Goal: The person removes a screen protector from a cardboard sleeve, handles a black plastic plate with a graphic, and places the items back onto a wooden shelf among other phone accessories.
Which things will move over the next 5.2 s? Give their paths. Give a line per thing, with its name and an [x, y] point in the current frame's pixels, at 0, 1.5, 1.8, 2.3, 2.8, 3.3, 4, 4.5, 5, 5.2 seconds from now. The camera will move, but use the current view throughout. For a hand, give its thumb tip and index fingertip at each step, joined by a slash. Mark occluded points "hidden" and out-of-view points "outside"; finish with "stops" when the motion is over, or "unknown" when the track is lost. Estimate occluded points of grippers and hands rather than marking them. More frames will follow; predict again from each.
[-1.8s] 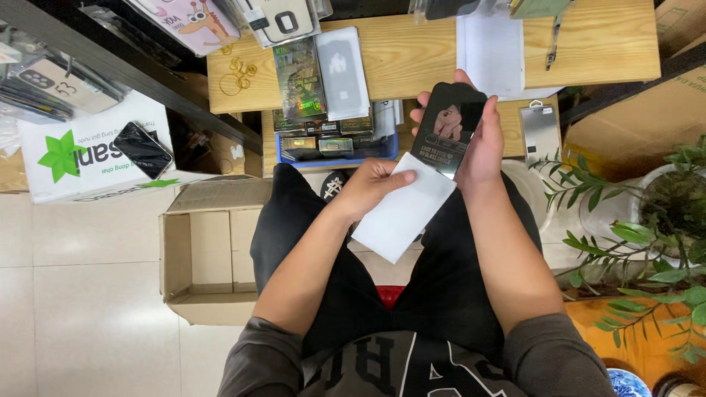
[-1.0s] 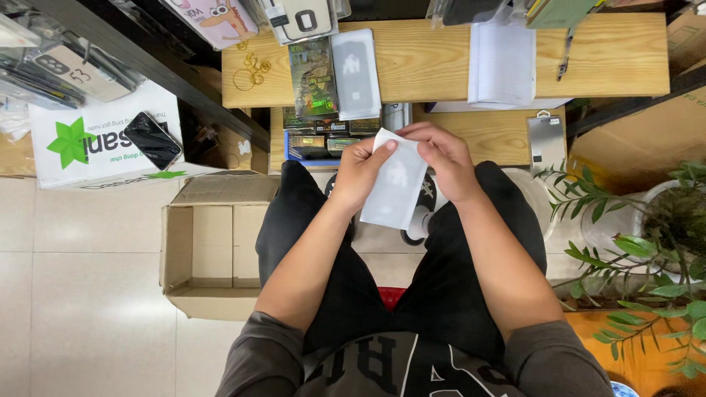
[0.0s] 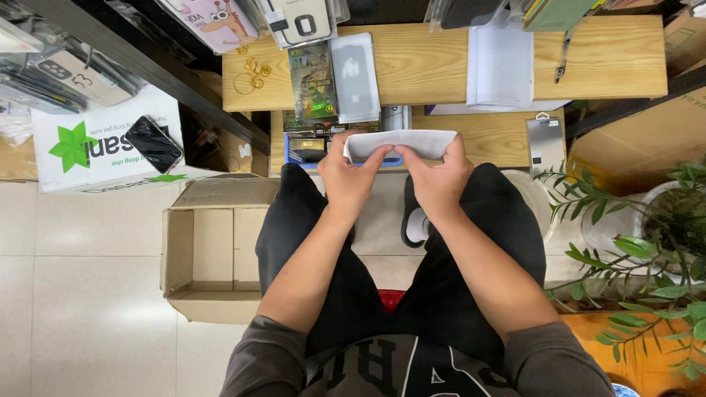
white translucent sleeve: [399, 143] [399, 137] [395, 135] [426, 85] [420, 68] stops
white translucent sleeve: [355, 77] [355, 77] [355, 77] [355, 77] [355, 77] [350, 78] [363, 94] [370, 143] [394, 156] [406, 157]
black screen protector with gorilla graphic: hidden hidden hidden hidden hidden hidden hidden hidden [398, 100] [415, 109]
left hand: [387, 149]/[362, 134] [387, 143]/[364, 137] [373, 136]/[364, 128] [350, 126]/[336, 110] [349, 130]/[350, 121] [373, 145]/[374, 138] [343, 115]/[340, 105] [359, 130]/[368, 123] [384, 148]/[391, 145] [393, 156]/[402, 140]
right hand: [400, 149]/[431, 145] [396, 143]/[427, 136] [407, 137]/[422, 133] [438, 114]/[439, 103] [420, 108]/[416, 91] [358, 108]/[378, 108] [402, 126]/[399, 130] [368, 180]/[368, 187] [424, 153]/[417, 150] [445, 128]/[442, 110]

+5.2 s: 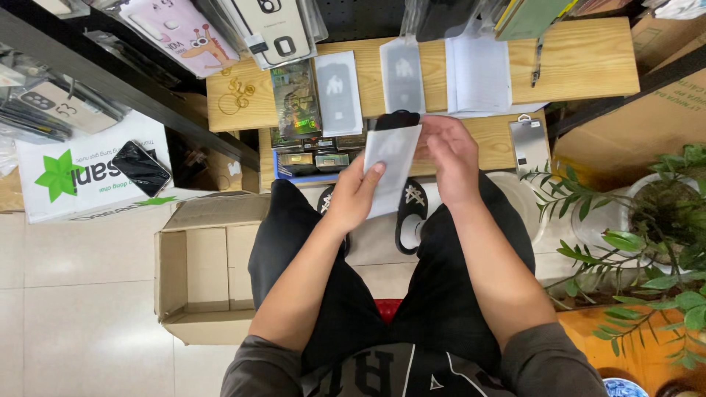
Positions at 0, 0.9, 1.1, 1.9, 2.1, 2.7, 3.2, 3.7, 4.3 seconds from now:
white translucent sleeve: [388, 171] [410, 190] [415, 196] [419, 201] stops
black screen protector with gorilla graphic: [396, 121] [440, 138] [441, 135] [432, 130] stops
left hand: [378, 168]/[386, 152] [429, 219]/[401, 137] [414, 191]/[384, 141] [347, 125]/[339, 114] [337, 130]/[331, 111] [352, 124]/[343, 137] [338, 131]/[322, 138] [340, 127]/[339, 139] [331, 123]/[329, 134]
right hand: [427, 138]/[422, 121] [468, 137]/[450, 104] [469, 130]/[447, 101] [456, 123]/[435, 103] stops

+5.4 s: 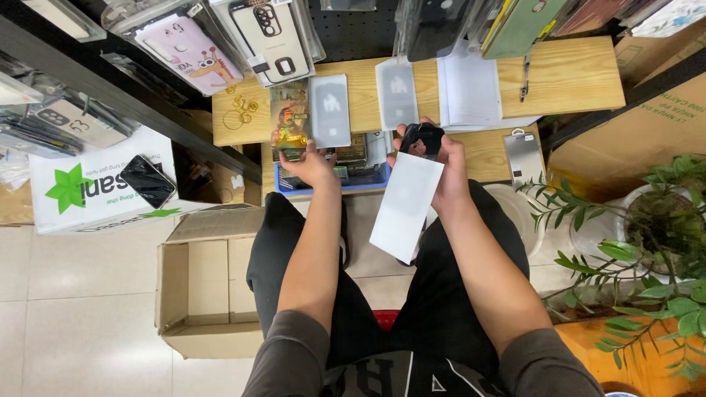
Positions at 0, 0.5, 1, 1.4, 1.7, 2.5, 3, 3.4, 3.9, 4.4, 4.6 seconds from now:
white translucent sleeve: [407, 207] [414, 208] [420, 230] [406, 232] [386, 262] [357, 250] [360, 247] [335, 232] [348, 244] [356, 252] [339, 244]
black screen protector with gorilla graphic: [421, 142] [422, 141] [452, 143] [424, 172] [391, 204] [355, 201] [360, 198] [329, 178] [347, 193] [360, 202] [338, 185]
left hand: [308, 143]/[281, 154] [392, 188]/[409, 193] [404, 237]/[417, 227] [405, 226]/[435, 211] [360, 180]/[415, 194] [324, 174]/[367, 153] [332, 157]/[373, 153] [294, 153]/[330, 128] [317, 162]/[355, 142] [337, 168]/[367, 153] [308, 160]/[332, 135]
right hand: [443, 136]/[422, 119] [446, 134]/[420, 115] [497, 113]/[479, 89] [459, 130]/[437, 110] [427, 156]/[402, 137] [405, 199]/[395, 137] [365, 214]/[355, 169] [341, 250]/[321, 216] [355, 238]/[334, 203] [372, 213]/[363, 166] [344, 268]/[320, 233]

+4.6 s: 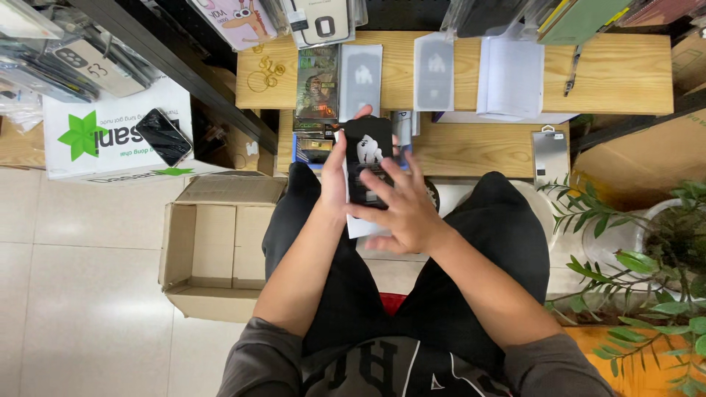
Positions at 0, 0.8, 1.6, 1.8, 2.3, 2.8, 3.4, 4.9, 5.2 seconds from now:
white translucent sleeve: [362, 224] [379, 241] [406, 227] [400, 216] [375, 182] [358, 210] [360, 203] [390, 199] [389, 193]
black screen protector with gorilla graphic: [370, 162] [396, 195] [393, 203] [390, 206] [357, 182] [351, 152] [360, 153] [405, 193] [406, 186]
left hand: [340, 132]/[368, 109] [382, 146]/[416, 144] [380, 156]/[415, 174] [385, 155]/[415, 153] [351, 139]/[374, 120] [319, 121]/[339, 90] [321, 123]/[341, 100] [406, 168]/[406, 127] [398, 164]/[389, 119]
right hand: [367, 249]/[345, 210] [395, 207]/[383, 160] [407, 211]/[408, 150] [409, 223]/[401, 163] [390, 280]/[358, 233] [402, 246]/[378, 200] [384, 241]/[366, 204] [402, 173]/[406, 138] [410, 177]/[410, 135]

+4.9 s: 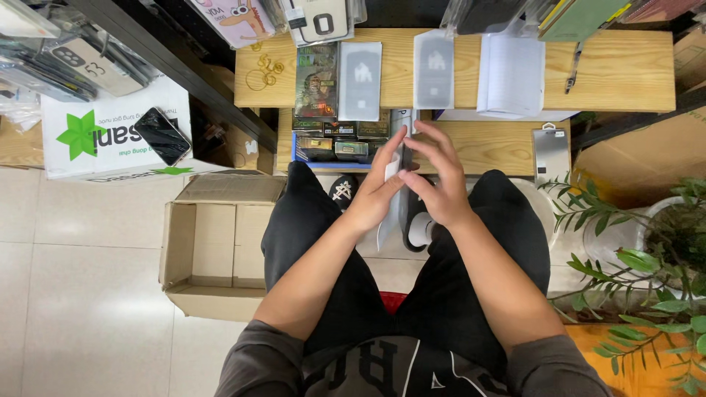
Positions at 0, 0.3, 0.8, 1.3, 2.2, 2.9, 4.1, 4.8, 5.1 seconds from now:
white translucent sleeve: [389, 198] [388, 193] [380, 179] [377, 168] [373, 167] [388, 188] [393, 178] [395, 174] [405, 179]
black screen protector with gorilla graphic: [405, 193] [406, 185] [431, 181] [401, 194] [459, 147] [460, 150] [424, 150] [447, 152] [494, 150]
left hand: [406, 168]/[405, 126] [397, 164]/[388, 119] [369, 152]/[371, 117] [380, 159]/[381, 136] [354, 137]/[363, 142] [373, 162]/[378, 156] [389, 152]/[384, 152] [391, 155]/[387, 156] [405, 171]/[400, 168]
right hand: [401, 173]/[406, 138] [410, 177]/[410, 135] [452, 143]/[440, 117] [420, 158]/[418, 145] [479, 149]/[460, 112] [492, 143]/[458, 116] [408, 162]/[445, 122] [441, 144]/[469, 109] [534, 132]/[488, 115]

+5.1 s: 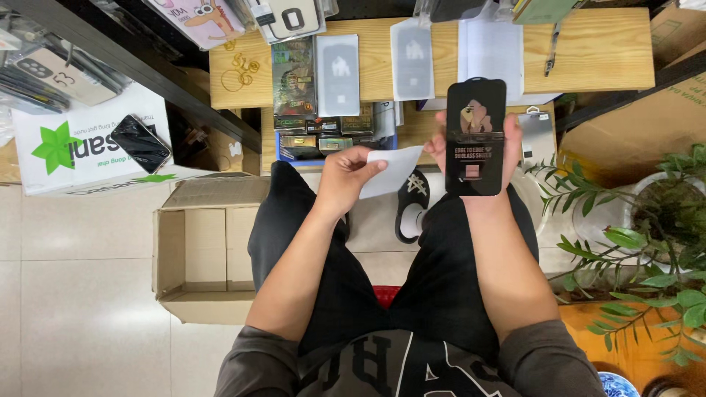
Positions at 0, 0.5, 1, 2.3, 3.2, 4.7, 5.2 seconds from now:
white translucent sleeve: [388, 172] [387, 211] [405, 219] [380, 138] [382, 141] [379, 139] [399, 101]
black screen protector with gorilla graphic: [475, 137] [466, 144] [436, 143] hidden hidden hidden hidden
left hand: [388, 163]/[383, 160] [404, 207]/[398, 191] [410, 195]/[405, 186] [350, 141]/[340, 130] [358, 143]/[350, 124] [367, 140]/[355, 134] [353, 136]/[330, 118]
right hand: [514, 116]/[466, 102] [513, 137]/[457, 108] [469, 143]/[429, 106] [407, 140]/[414, 134] [399, 144]/[414, 137] [391, 144]/[408, 135] [419, 125]/[417, 110]

